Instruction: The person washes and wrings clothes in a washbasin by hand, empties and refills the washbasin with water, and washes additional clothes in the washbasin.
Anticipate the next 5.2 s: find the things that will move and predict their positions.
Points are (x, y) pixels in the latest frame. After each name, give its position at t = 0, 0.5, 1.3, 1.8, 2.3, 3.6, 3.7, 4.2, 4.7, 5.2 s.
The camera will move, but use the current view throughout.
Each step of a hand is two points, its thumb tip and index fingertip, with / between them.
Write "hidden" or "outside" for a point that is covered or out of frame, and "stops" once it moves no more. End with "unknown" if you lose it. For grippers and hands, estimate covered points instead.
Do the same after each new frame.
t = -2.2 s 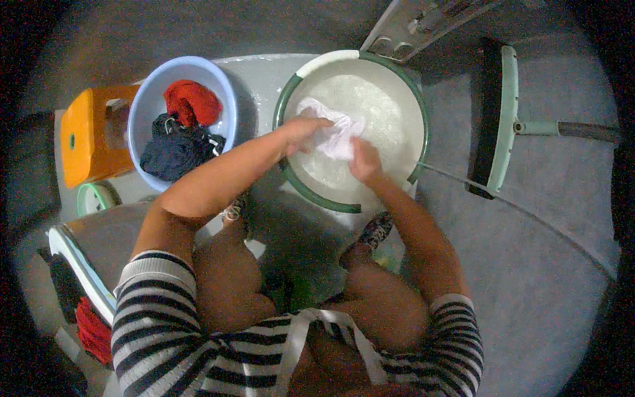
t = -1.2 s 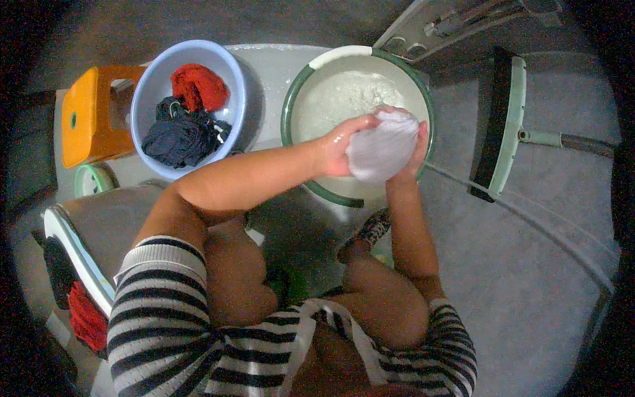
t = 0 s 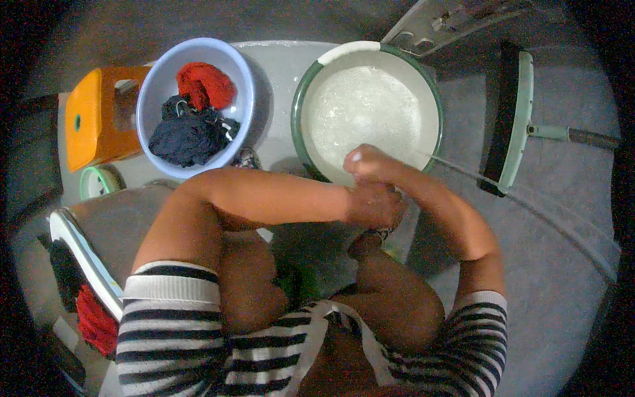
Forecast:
white garment: (358, 158) (362, 160) (64, 114) (73, 116) stops
red garment: (205, 85) (205, 85) (205, 85) (209, 83) (337, 73) (366, 139) (364, 136) (363, 139) (340, 140) (357, 122)
left hand: (384, 216)/(392, 215) (375, 205)/(379, 203) (73, 115)/(70, 136) (204, 85)/(184, 86) (274, 69)/(293, 55) (349, 102)/(338, 99) (350, 87)/(348, 92) (374, 107)/(380, 114) (356, 97)/(363, 102) (345, 102)/(339, 107)
right hand: (344, 170)/(354, 173) (346, 143)/(346, 152) (355, 130)/(345, 132) (355, 133)/(346, 134) (359, 107)/(370, 78) (390, 123)/(396, 118) (377, 120)/(381, 109) (393, 108)/(396, 107) (340, 134)/(341, 122) (390, 128)/(399, 116)

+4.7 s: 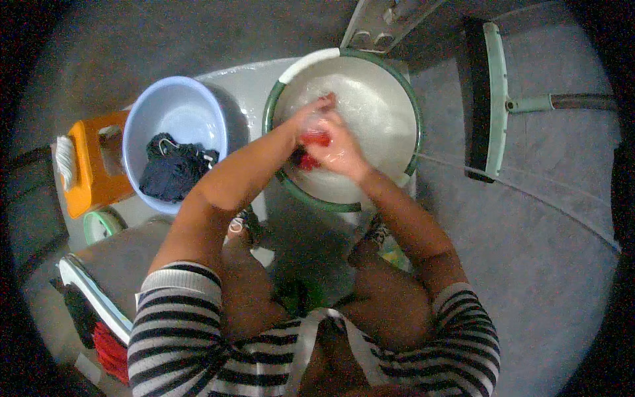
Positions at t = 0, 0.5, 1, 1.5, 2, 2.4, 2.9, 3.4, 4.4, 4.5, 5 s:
red garment: (313, 147) (329, 126) (329, 131) (347, 145) (357, 136) (316, 139) (349, 130) (326, 147) (330, 126) (335, 141) (338, 143)
left hand: (323, 102)/(332, 105) (311, 109)/(309, 115) (333, 111)/(344, 116) (306, 81)/(300, 75) (320, 112)/(326, 117) (324, 110)/(337, 114) (307, 138)/(292, 118) (309, 89)/(323, 100) (330, 107)/(334, 117) (340, 109)/(347, 117) (309, 106)/(308, 98)
right hand: (309, 142)/(309, 129) (363, 127)/(371, 113) (324, 133)/(329, 119) (404, 151)/(396, 143) (352, 114)/(353, 109) (315, 132)/(319, 126) (383, 105)/(393, 94) (308, 133)/(311, 126) (295, 125)/(301, 118) (336, 109)/(341, 104) (370, 133)/(382, 127)

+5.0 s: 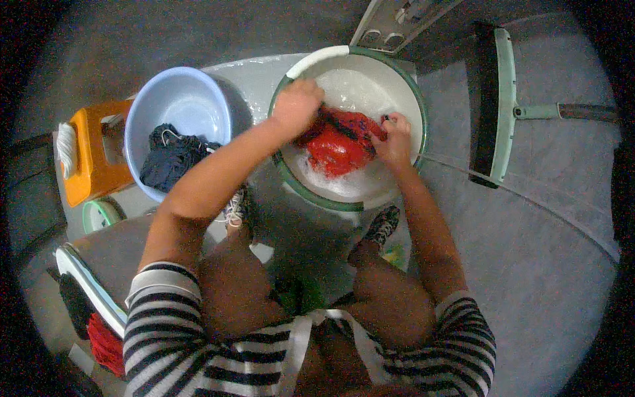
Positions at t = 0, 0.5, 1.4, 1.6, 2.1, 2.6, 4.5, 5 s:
red garment: (339, 141) (346, 97) (341, 123) (319, 112) (442, 174) (341, 135) (326, 125) (350, 135)
left hand: (311, 103)/(311, 95) (251, 31)/(267, 43) (313, 157)/(308, 150) (357, 136)/(354, 126) (324, 94)/(350, 122) (322, 110)/(323, 105) (320, 126)/(331, 136) (360, 131)/(372, 133)
right hand: (372, 133)/(385, 127) (466, 116)/(456, 102) (347, 173)/(344, 163) (345, 155)/(350, 135) (500, 242)/(517, 134) (385, 140)/(397, 125) (347, 136)/(353, 121) (369, 124)/(377, 121)

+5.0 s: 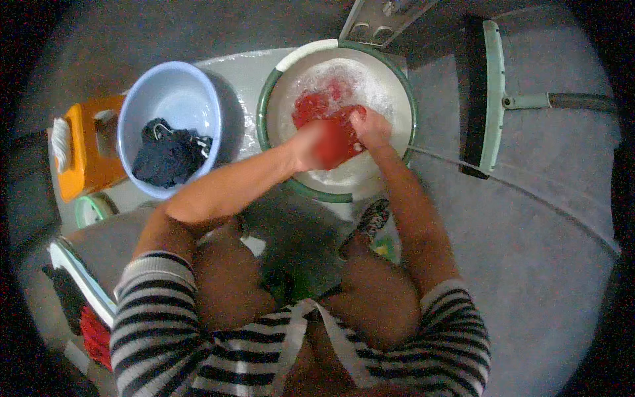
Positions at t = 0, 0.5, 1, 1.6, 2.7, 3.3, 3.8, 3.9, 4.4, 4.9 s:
red garment: (332, 127) (303, 116) (315, 125) (332, 127) (326, 125) (295, 120) (320, 130) (326, 126) (346, 83) (323, 129)
left hand: (342, 122)/(354, 124) (303, 107)/(321, 114) (310, 113)/(323, 125) (340, 126)/(350, 134) (305, 92)/(312, 98) (309, 97)/(321, 106) (298, 104)/(294, 105) (302, 96)/(299, 102) (275, 9)/(283, 3) (323, 126)/(317, 111)
right hand: (352, 116)/(360, 113) (297, 143)/(304, 129) (339, 130)/(345, 124) (356, 131)/(359, 131) (345, 92)/(340, 95) (275, 133)/(282, 117) (339, 123)/(343, 113) (344, 124)/(349, 112) (431, 98)/(426, 91) (339, 134)/(343, 120)

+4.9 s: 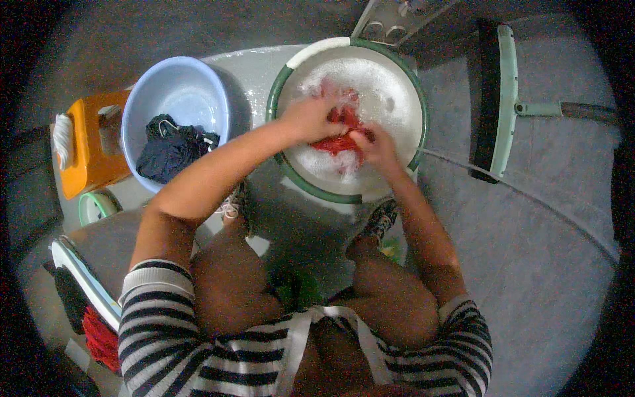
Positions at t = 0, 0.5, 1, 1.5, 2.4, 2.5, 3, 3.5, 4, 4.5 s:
red garment: (339, 131) (350, 136) (461, 81) (336, 117) (331, 108) (339, 120) (354, 124) (341, 126) (354, 126) (359, 120)
left hand: (340, 128)/(335, 113) (354, 111)/(351, 104) (454, 119)/(459, 80) (315, 116)/(316, 95) (312, 95)/(318, 103) (320, 94)/(329, 109) (355, 112)/(362, 119) (333, 99)/(340, 115) (352, 119)/(352, 119) (329, 98)/(347, 126)
right hand: (355, 137)/(360, 123) (357, 127)/(363, 114) (386, 123)/(393, 83) (350, 135)/(351, 112) (345, 136)/(349, 121) (354, 129)/(357, 118) (359, 109)/(365, 99) (345, 119)/(348, 105) (375, 111)/(378, 110) (355, 142)/(370, 107)

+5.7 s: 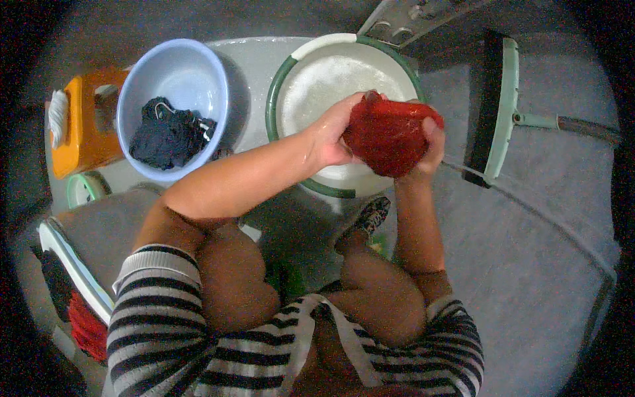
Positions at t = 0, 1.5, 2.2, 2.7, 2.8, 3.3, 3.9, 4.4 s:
red garment: (390, 134) (278, 96) (179, 83) stops
navy blue garment: (163, 144) (163, 144) (176, 137) (168, 131) (160, 126) (349, 99) (347, 117) (333, 111)
left hand: (368, 86)/(392, 107) (242, 70)/(263, 72) (190, 99)/(179, 94) (160, 131)/(151, 117) (143, 118)/(149, 111) (308, 89)/(316, 65) (318, 138)/(318, 116) (334, 100)/(348, 109)
right hand: (434, 123)/(411, 106) (367, 113)/(331, 120) (350, 131)/(338, 133) (358, 138)/(348, 138) (354, 136)/(344, 137) (400, 120)/(402, 96) (343, 140)/(349, 113) (309, 129)/(319, 118)

